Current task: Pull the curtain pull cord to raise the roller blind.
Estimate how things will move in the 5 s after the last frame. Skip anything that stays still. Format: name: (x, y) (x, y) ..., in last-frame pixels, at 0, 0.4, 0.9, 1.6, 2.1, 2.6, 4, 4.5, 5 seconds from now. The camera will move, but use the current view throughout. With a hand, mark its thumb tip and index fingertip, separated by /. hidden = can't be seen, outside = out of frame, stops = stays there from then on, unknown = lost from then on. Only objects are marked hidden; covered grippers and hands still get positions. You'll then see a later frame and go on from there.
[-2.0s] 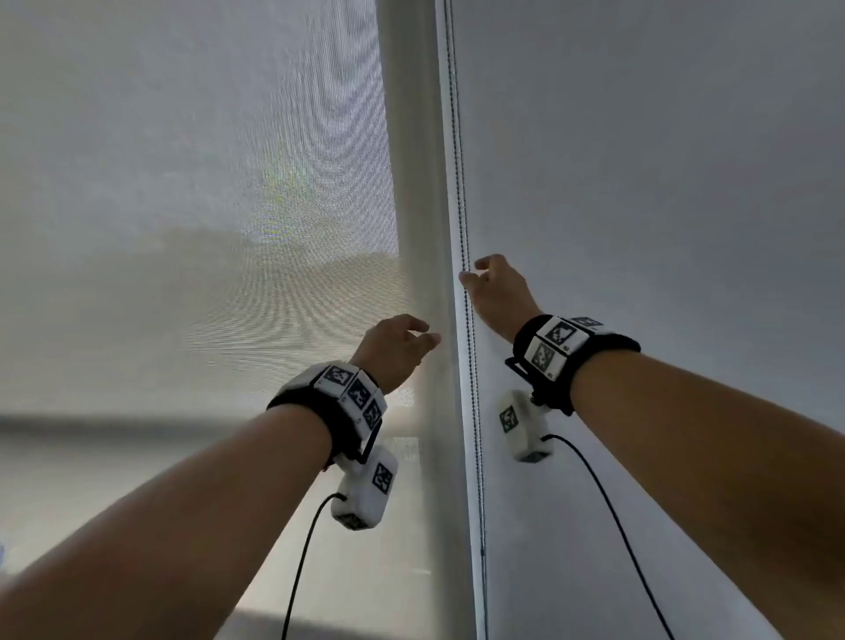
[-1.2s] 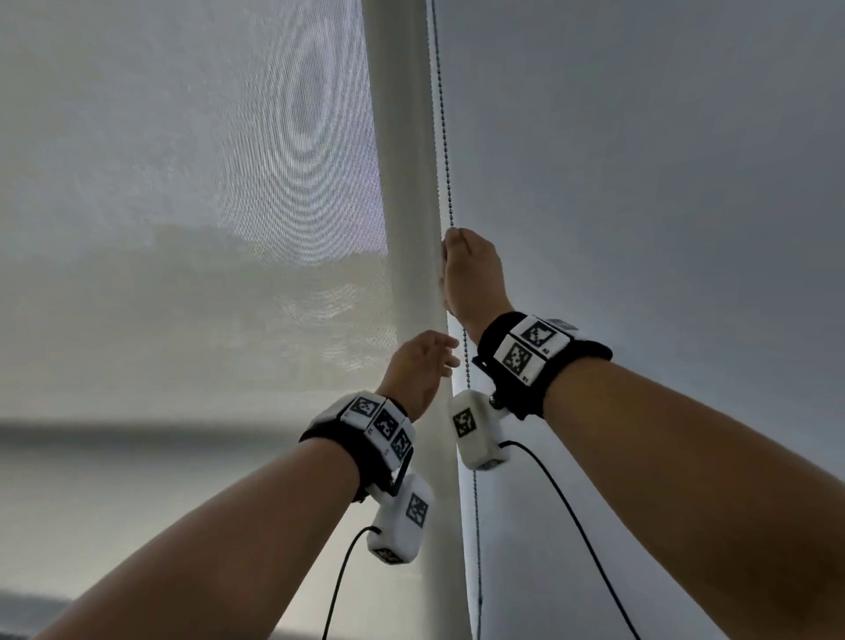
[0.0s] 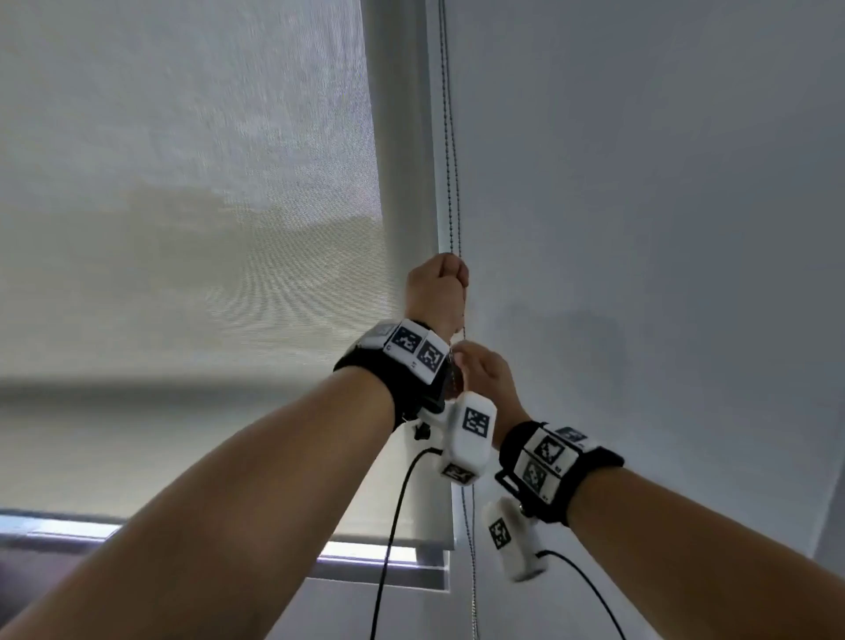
metal bead pull cord: (463, 317) (442, 296) (444, 313) (452, 336) (448, 339) (458, 342) (458, 318) (459, 374) (457, 345)
gray fabric roller blind: (222, 264) (197, 249) (183, 223) (186, 201) (198, 206) (200, 178) (211, 85) (180, 87) hidden
left hand: (444, 293)/(466, 282) (434, 342)/(454, 332) (446, 425)/(456, 434) (439, 288)/(470, 299) (445, 338)/(460, 329) (467, 428)/(480, 437) (454, 347)/(471, 336) (478, 436)/(479, 461) (434, 305)/(470, 318)
right hand: (460, 356)/(452, 374) (453, 202)/(423, 213) (438, 197)/(431, 225) (446, 361)/(449, 397) (456, 359)/(441, 366) (452, 184)/(420, 205) (473, 355)/(452, 367) (453, 230)/(445, 263) (454, 362)/(450, 400)

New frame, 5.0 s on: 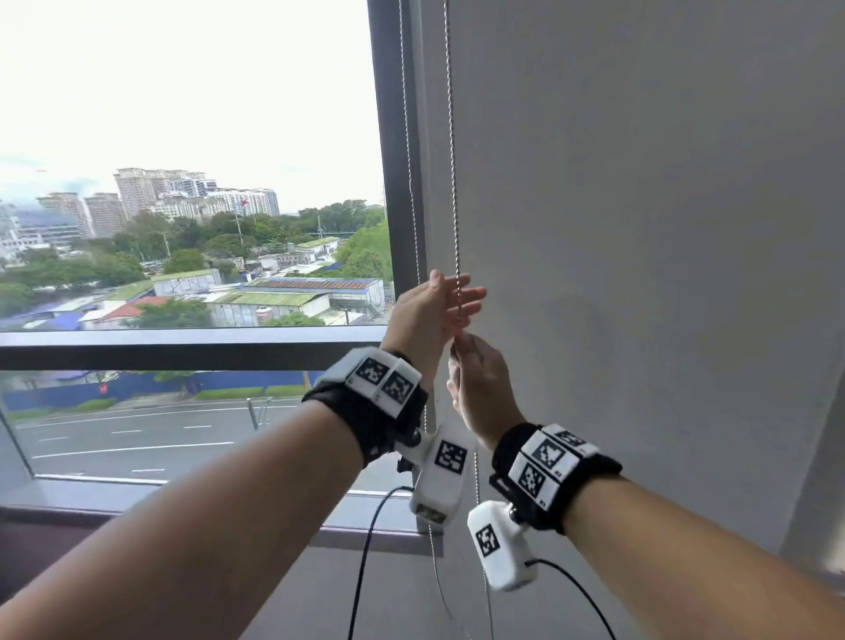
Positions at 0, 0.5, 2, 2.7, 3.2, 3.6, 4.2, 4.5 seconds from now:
metal bead pull cord: (458, 317) (456, 311) (466, 331) (453, 308) (463, 315) (458, 316) (450, 289) (450, 309)
left hand: (437, 277)/(472, 291) (453, 289)/(466, 298) (458, 241)/(485, 264) (450, 352)/(464, 358) (435, 351)/(462, 359) (440, 236)/(477, 255) (448, 326)/(464, 319) (445, 377)/(460, 362)
right hand: (455, 333)/(452, 368) (464, 368)/(447, 391) (465, 373)/(464, 402) (454, 185)/(432, 193) (455, 231)/(446, 271) (456, 354)/(461, 386) (474, 341)/(451, 349) (458, 253)/(438, 264)

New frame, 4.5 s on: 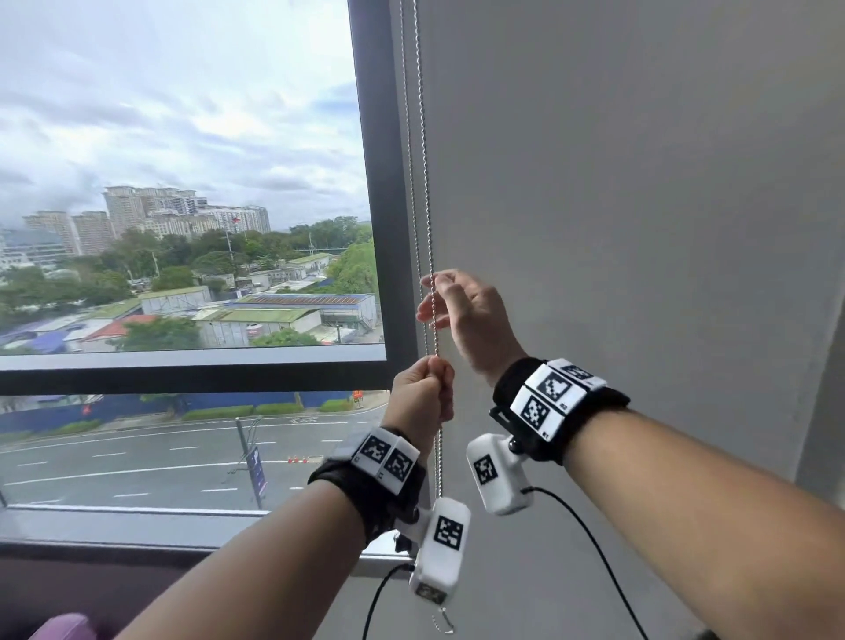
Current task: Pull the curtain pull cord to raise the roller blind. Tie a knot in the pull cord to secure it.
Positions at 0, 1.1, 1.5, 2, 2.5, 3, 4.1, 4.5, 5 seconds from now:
metal bead pull cord: (434, 330) (447, 278) (450, 264) (435, 260) (446, 270) (451, 264) (431, 266) (431, 276) (431, 264)
left hand: (430, 398)/(444, 383) (435, 258)/(452, 264) (432, 281)/(418, 279) (438, 294)/(433, 291) (450, 287)/(459, 293) (453, 293)/(460, 298) (439, 299)/(454, 313) (439, 299)/(449, 318) (448, 294)/(463, 302)
right hand: (440, 276)/(421, 287) (443, 269)/(435, 291) (445, 298)/(443, 303) (438, 304)/(431, 304) (441, 304)/(439, 303) (446, 324)/(441, 324) (452, 379)/(457, 389) (472, 343)/(493, 340) (459, 259)/(435, 254)

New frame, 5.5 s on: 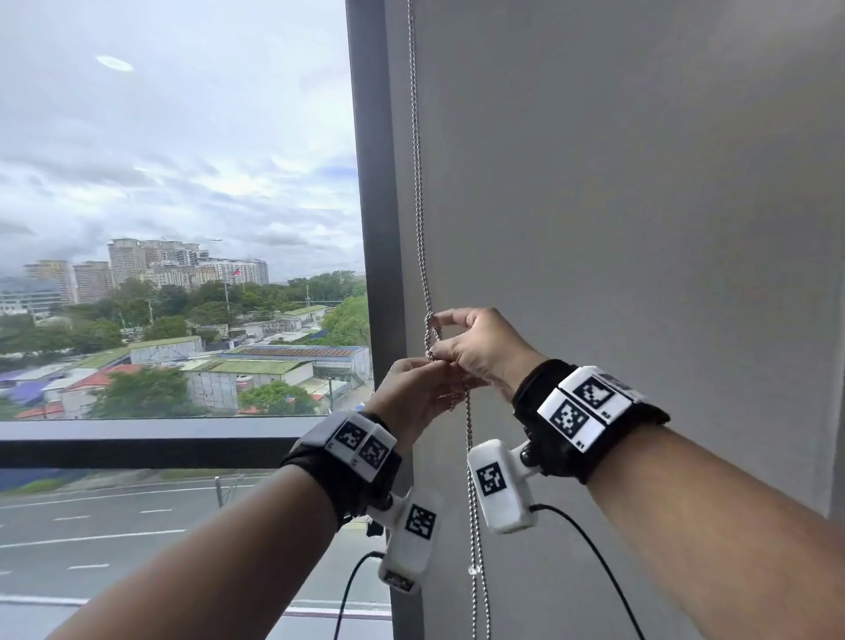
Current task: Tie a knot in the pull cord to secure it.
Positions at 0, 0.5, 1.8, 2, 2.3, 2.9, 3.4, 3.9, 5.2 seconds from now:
metal bead pull cord: (430, 337) (429, 342) (428, 347) (434, 346) (419, 345) (423, 345) (419, 344) (424, 348) (436, 368)
left hand: (462, 371)/(471, 371) (458, 357)/(470, 378) (451, 368)/(459, 373) (455, 374)/(454, 363) (437, 363)/(423, 345) (437, 358)/(423, 345) (431, 351)/(418, 341) (447, 346)/(443, 348) (441, 357)/(443, 365)
right hand: (431, 351)/(426, 324) (431, 348)/(424, 335) (429, 350)/(424, 331) (447, 348)/(432, 325) (449, 357)/(452, 363) (478, 369)/(494, 379) (469, 448)/(487, 471) (428, 367)/(419, 377) (448, 482)/(444, 500)

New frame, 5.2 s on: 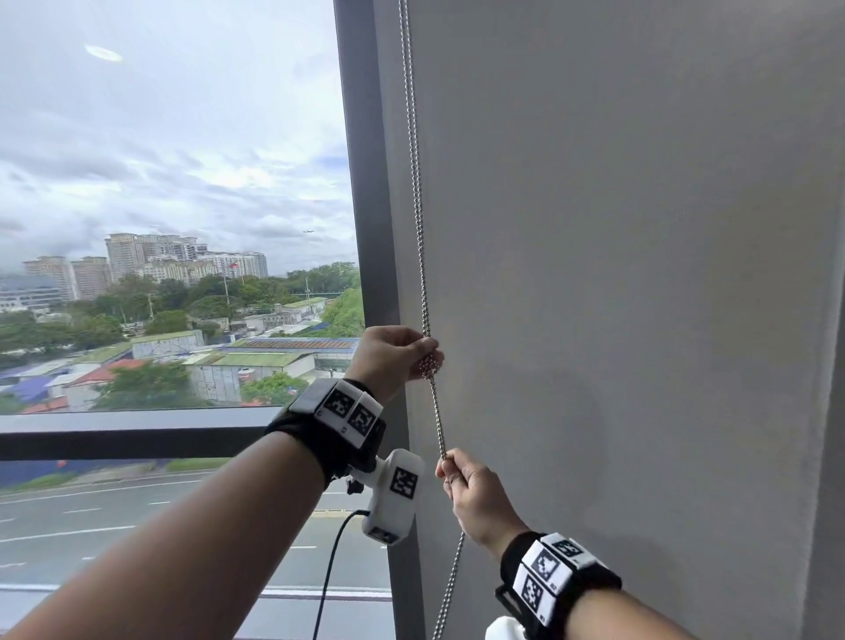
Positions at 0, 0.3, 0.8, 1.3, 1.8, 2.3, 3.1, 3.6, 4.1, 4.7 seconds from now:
metal bead pull cord: (429, 354) (421, 354) (417, 352) (412, 330) (422, 333) (427, 333) (410, 325) (422, 331) (408, 327) (388, 331)
left hand: (433, 342)/(435, 350) (426, 341)/(432, 351) (421, 342)/(428, 355) (420, 339)/(433, 349) (435, 339)/(443, 345) (437, 342)/(429, 347) (432, 356)/(422, 342) (436, 360)/(419, 351) (431, 358)/(390, 333) (408, 361)/(370, 334)
right hand: (443, 465)/(439, 483) (442, 474)/(449, 500) (463, 341)/(484, 345) (434, 320)/(406, 318) (420, 321)/(420, 320) (427, 319)/(418, 322) (435, 338)/(453, 327) (426, 345)/(452, 363) (438, 332)/(483, 346) (498, 353)/(493, 375)

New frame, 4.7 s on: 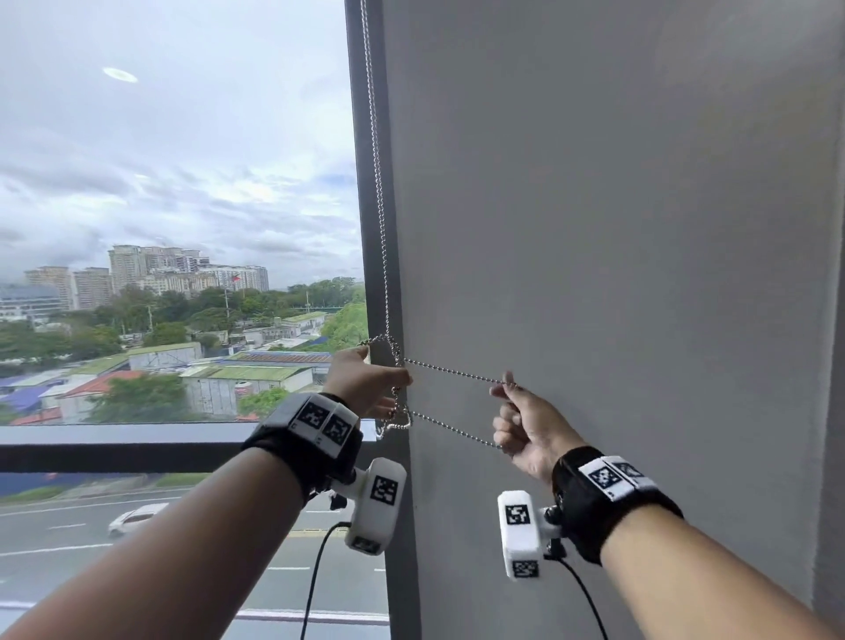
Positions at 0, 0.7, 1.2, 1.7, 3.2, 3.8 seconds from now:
metal bead pull cord: (393, 350) (379, 362) (403, 359) (413, 364) (432, 386) (419, 393)
left hand: (412, 380)/(375, 352) (409, 379)/(364, 339) (415, 383)/(399, 357) (439, 396)/(416, 353) (433, 371)/(441, 384) (427, 377)/(429, 393)
right hand: (501, 373)/(496, 394) (508, 530)/(525, 540) (538, 588)/(526, 575) (473, 519)/(462, 523) (442, 486)/(451, 511) (443, 434)/(475, 457)

